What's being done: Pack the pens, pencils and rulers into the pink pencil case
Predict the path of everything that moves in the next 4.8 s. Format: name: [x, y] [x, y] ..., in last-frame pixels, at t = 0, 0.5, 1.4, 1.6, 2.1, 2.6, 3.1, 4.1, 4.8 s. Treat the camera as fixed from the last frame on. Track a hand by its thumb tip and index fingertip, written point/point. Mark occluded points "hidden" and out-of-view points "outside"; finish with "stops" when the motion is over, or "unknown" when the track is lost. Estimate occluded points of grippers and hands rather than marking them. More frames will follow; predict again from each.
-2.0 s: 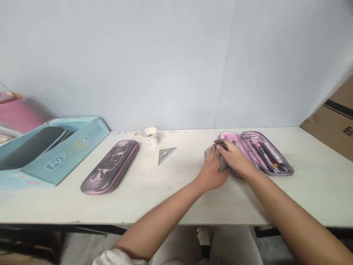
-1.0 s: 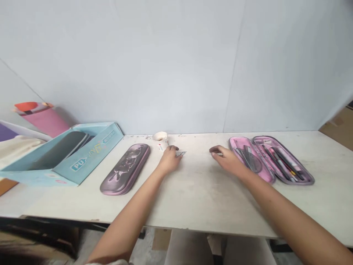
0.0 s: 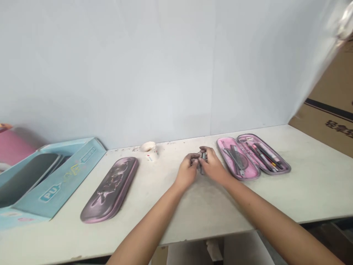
pink pencil case: [253, 156] [250, 153] [220, 161] [211, 154] [201, 151] [220, 157] [217, 158] [268, 138] [291, 139]
grey triangular set square: [201, 159] [237, 156] hidden hidden hidden hidden hidden hidden hidden
left hand: [196, 160]/[199, 156] [222, 163]/[229, 156] [230, 162]/[227, 149] [218, 149]/[215, 143] [203, 145]/[201, 141] [237, 156]/[227, 152] [225, 149]/[223, 152] [284, 113]/[278, 111] [324, 115]/[321, 119]
right hand: [202, 159]/[200, 148] [252, 147]/[247, 145] [247, 143]/[236, 149] [238, 155]/[232, 153] [227, 157]/[227, 161] [239, 144]/[241, 150] [228, 149]/[225, 146] [272, 138]/[274, 114] [314, 146]/[320, 137]

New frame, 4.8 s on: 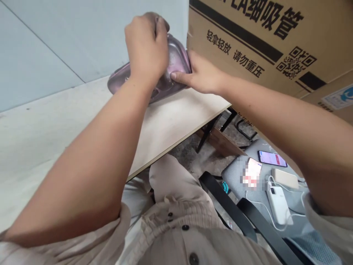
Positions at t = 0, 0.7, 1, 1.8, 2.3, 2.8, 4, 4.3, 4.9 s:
pink pencil case: [152, 72] [162, 96] [91, 130] outside outside stops
pink pencil case: outside outside outside outside hidden outside [17, 126] [37, 124] [105, 120]
left hand: [162, 18]/[171, 32] [153, 135]/[140, 99] [91, 168]/[61, 137] outside unknown
right hand: [170, 75]/[177, 62] [179, 70]/[185, 75] [106, 99]/[116, 99] outside outside outside [73, 130]/[76, 133] [57, 114]/[67, 106] [139, 112]/[139, 107]

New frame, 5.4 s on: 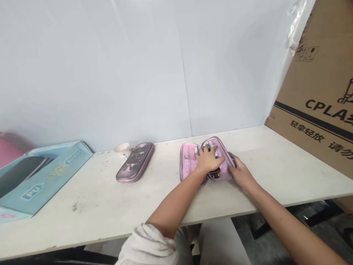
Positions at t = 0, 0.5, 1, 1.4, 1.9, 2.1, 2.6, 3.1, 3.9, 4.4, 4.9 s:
pink pencil case: [207, 160] [202, 145] [177, 152] [186, 149] [222, 123] [218, 136] [184, 138] [166, 138] [235, 145] [224, 151] [203, 147]
bunch of pens and pencils: [213, 169] [203, 149] [175, 168] [172, 169] [172, 158] [172, 158] [172, 158] [172, 158] [172, 158] [177, 156] [176, 162]
grey ruler set: [203, 152] [187, 157] [172, 161] [161, 164] [161, 162] [161, 162] [161, 162] [161, 162] [161, 162] [161, 162] [155, 160]
left hand: [225, 157]/[218, 145] [204, 132]/[203, 124] [182, 146]/[181, 141] [180, 156]/[181, 148] [198, 141]/[202, 139] [200, 130]/[214, 135] unknown
right hand: [231, 167]/[229, 152] [212, 141]/[205, 128] [184, 156]/[180, 143] [196, 150]/[191, 138] [249, 127]/[250, 111] [236, 138]/[231, 126] [201, 147]/[190, 154] [185, 158]/[188, 169] [235, 137]/[240, 125] [223, 143]/[228, 138] [174, 159]/[177, 153]

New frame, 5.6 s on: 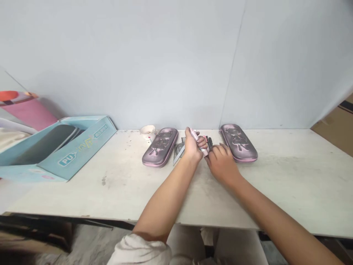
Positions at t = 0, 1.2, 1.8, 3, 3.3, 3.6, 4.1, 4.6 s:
white and pink pen: [199, 142] [213, 144] [213, 152] [213, 153] [216, 152] [216, 150] [223, 145] [209, 153]
left hand: [189, 127]/[199, 134] [207, 146]/[204, 147] [203, 155]/[201, 161] [204, 156]/[202, 161] [205, 157]/[202, 162] [204, 155]/[202, 161] [196, 151]/[197, 148] [202, 156]/[204, 155]
right hand: [208, 158]/[209, 157] [222, 142]/[223, 149] [221, 151]/[218, 151] [220, 153]/[219, 151] [220, 152]/[219, 150] [222, 151]/[222, 151] [228, 148]/[223, 145] [221, 151]/[220, 155]

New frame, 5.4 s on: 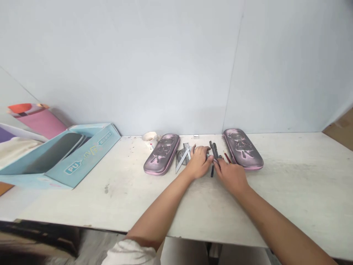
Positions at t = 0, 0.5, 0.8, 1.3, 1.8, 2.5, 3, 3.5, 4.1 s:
pink pencil case: [162, 154] [162, 154] [162, 154] [163, 158] [179, 178] [191, 147] [213, 126] [271, 146] [282, 160]
pink pencil case: [243, 149] [240, 147] [222, 149] stops
bunch of pens and pencils: [215, 153] [216, 156] [208, 158] [200, 155] stops
grey ruler set: [183, 157] [188, 154] [189, 150] [184, 150] stops
left hand: [212, 157]/[211, 151] [203, 161]/[193, 151] [205, 156]/[198, 148] [160, 153]/[157, 157] [173, 176]/[175, 171] [186, 148]/[183, 145] [199, 126]/[212, 122] unknown
right hand: [214, 164]/[217, 165] [235, 154]/[239, 148] [215, 161]/[216, 153] [166, 170]/[169, 164] [196, 154]/[187, 153] [243, 131]/[236, 138] [230, 170]/[223, 174] [293, 157]/[288, 138] [328, 171]/[321, 161]

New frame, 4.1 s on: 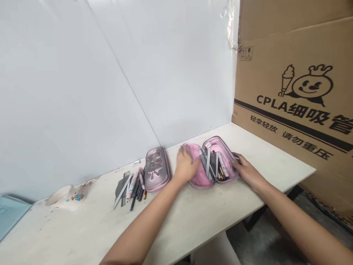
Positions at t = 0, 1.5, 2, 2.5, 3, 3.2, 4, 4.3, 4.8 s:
pink pencil case: [210, 162] [191, 152] [214, 134] [174, 151] [178, 149] [179, 142] [218, 162] [242, 162] [223, 148]
bunch of pens and pencils: [220, 166] [182, 173] [175, 167] stops
left hand: [202, 158]/[191, 147] [180, 152]/[178, 145] [190, 142]/[200, 143] [157, 148]/[170, 149] [159, 145]/[167, 145] [161, 139]/[164, 137] [223, 160]/[215, 146] [235, 154]/[225, 148] [176, 164]/[177, 158]
right hand: [231, 161]/[229, 153] [191, 156]/[186, 145] [239, 139]/[238, 122] [183, 175]/[182, 178] [203, 172]/[209, 183] [209, 164]/[217, 173] [222, 159]/[221, 155] [244, 164]/[255, 150] [223, 146]/[227, 142]

